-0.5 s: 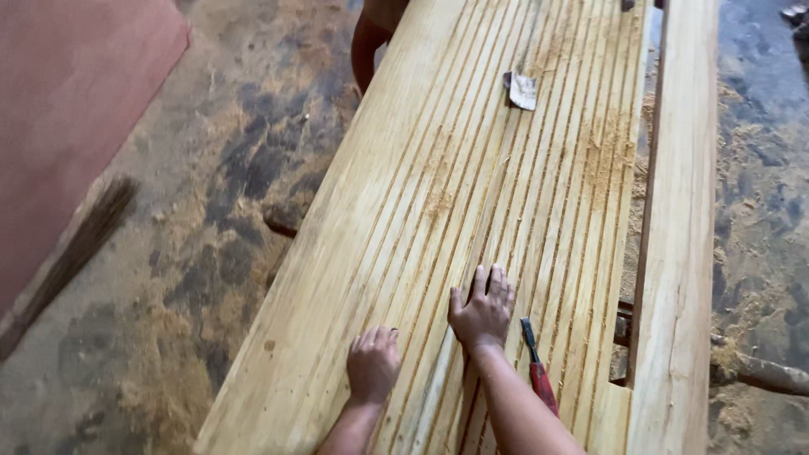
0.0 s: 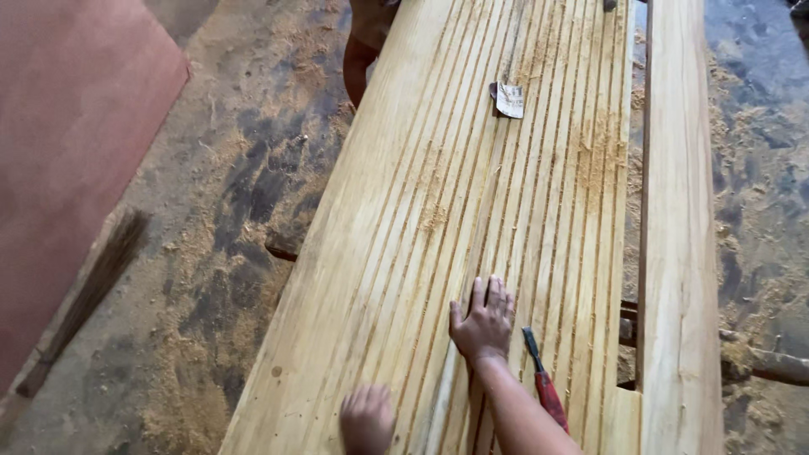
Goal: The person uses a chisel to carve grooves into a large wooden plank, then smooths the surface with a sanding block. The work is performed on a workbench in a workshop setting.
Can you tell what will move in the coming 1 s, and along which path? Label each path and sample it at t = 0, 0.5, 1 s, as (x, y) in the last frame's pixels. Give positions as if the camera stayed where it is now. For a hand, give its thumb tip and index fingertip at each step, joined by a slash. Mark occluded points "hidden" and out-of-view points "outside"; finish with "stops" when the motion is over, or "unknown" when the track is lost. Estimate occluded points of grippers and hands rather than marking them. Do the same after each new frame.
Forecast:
left hand: (384, 389)/(381, 387) (373, 397)/(368, 396) (389, 371)/(384, 374)

